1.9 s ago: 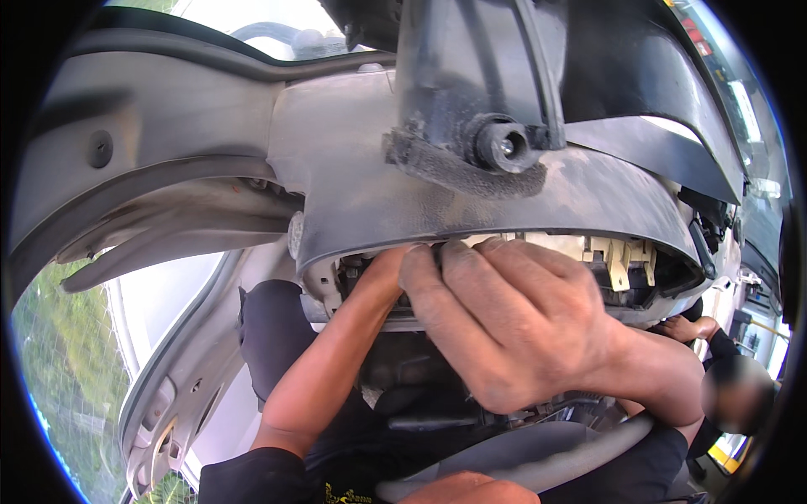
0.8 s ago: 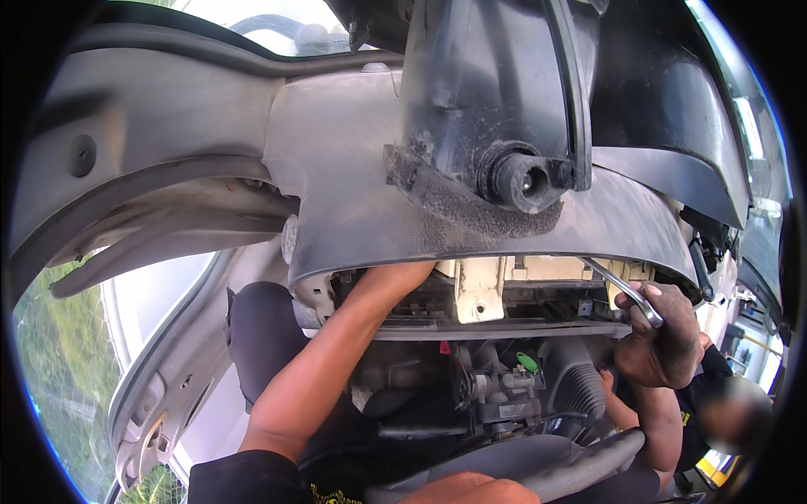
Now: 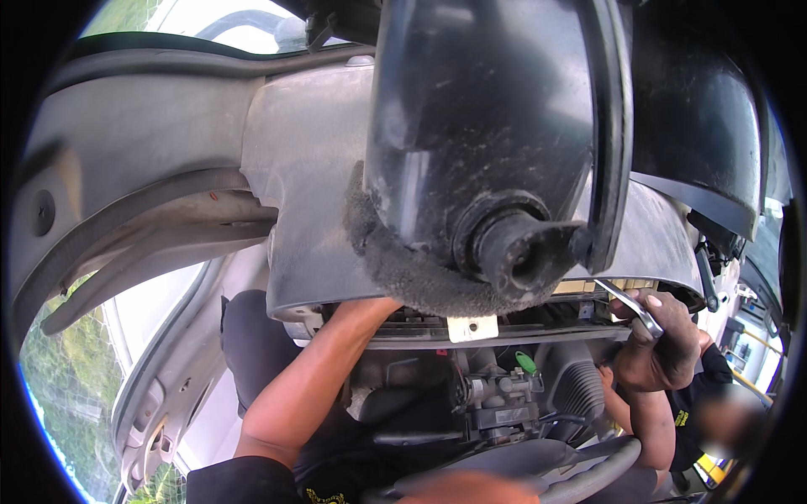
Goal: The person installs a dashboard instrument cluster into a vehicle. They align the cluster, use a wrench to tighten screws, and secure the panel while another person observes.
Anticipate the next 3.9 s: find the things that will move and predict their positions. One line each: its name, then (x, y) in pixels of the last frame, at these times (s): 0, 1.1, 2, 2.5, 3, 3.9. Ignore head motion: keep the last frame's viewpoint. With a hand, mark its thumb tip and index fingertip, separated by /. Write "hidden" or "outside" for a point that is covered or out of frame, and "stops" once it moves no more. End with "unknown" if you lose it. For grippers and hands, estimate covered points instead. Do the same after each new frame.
silver combination wrench: (623, 299) (609, 309) (628, 279) (628, 278) (613, 288) (570, 298)
left hand: (430, 226)/(422, 214) (438, 215)/(433, 203) (412, 218)/(416, 209) (420, 216)/(419, 205) (426, 209)/(424, 198) (439, 220)/(434, 209)
right hand: (636, 313)/(651, 298) (623, 338)/(649, 326) (649, 287)/(661, 275) (646, 284)/(656, 279) (634, 301)/(653, 289) (580, 323)/(611, 310)

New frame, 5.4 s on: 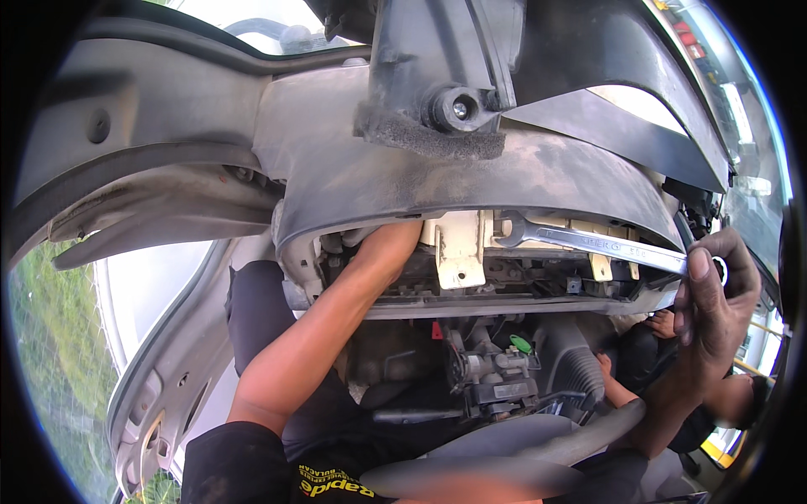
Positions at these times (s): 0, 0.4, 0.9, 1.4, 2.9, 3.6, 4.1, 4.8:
silver combination wrench: (608, 247) (621, 257) (602, 237) (603, 235) (601, 235) (600, 237) (720, 304) outside
left hand: (418, 187)/(411, 182) (413, 191)/(408, 187) (427, 188)/(418, 181) (429, 188)/(425, 183) (429, 196)/(423, 187) (427, 198)/(421, 192) (390, 133)/(404, 122) (411, 187)/(387, 138)
right hand: (694, 243)/(694, 257) (683, 274)/(709, 278) (624, 250)/(630, 257) (612, 250)/(617, 236) (621, 254)/(637, 254) (623, 255)/(642, 249) (730, 423)/(737, 408) (560, 475)/(554, 480)

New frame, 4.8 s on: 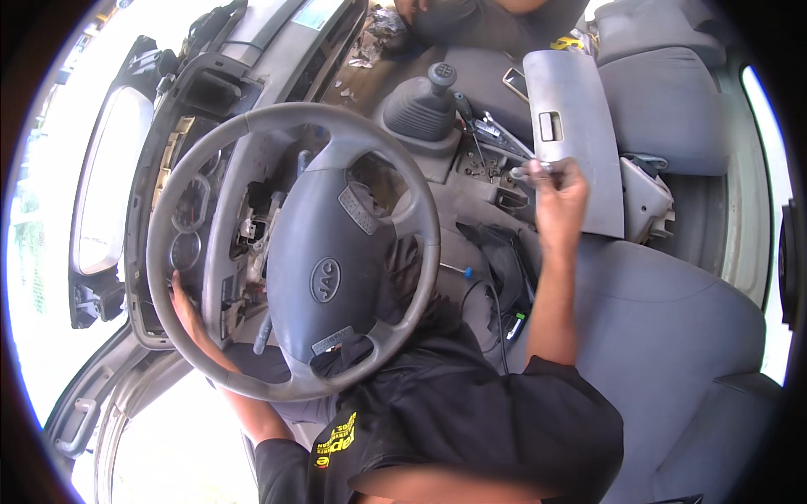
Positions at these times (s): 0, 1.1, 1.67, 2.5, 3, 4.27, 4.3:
silver combination wrench: (535, 170) (446, 98) (446, 98) hidden hidden hidden hidden
blue-handled screwdriver: (462, 271) (457, 268) (446, 153) hidden hidden hidden hidden
left hand: (171, 272)/(163, 272) (196, 361)/(188, 342) (422, 465)/(416, 445) (311, 502)/(330, 496) (150, 462)/(143, 447) (168, 278)/(164, 282) (171, 275)/(168, 279)
right hand: (531, 161)/(539, 172) (453, 253)/(456, 246) (467, 161)/(468, 154) (447, 202)/(450, 181) (439, 174)/(448, 164) (223, 95)/(235, 82) (216, 104)/(228, 90)

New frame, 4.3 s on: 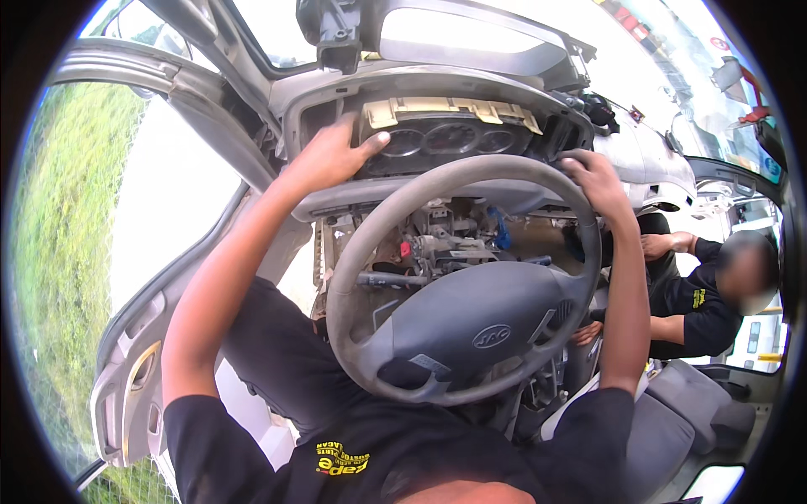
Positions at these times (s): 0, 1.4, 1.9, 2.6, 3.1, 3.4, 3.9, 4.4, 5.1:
dashboard instrument cluster: (449, 134) (450, 142) (455, 150) (459, 154) (454, 153) (452, 152) (451, 159) (456, 165) (448, 157)
left hand: (389, 138)/(357, 122) (372, 118)/(353, 134) (373, 117)/(364, 139) (371, 114)/(361, 142) (366, 102)/(355, 132) (366, 105)/(346, 137) (366, 104)/(356, 134) (350, 134)/(376, 143) (363, 120)/(393, 135)
right hand: (565, 160)/(567, 160) (528, 128)/(528, 142) (531, 127)/(521, 142) (541, 127)/(529, 138) (541, 123)/(525, 134) (535, 122)/(523, 134) (533, 126)/(525, 136) (520, 156)/(528, 159) (439, 184)/(404, 153)

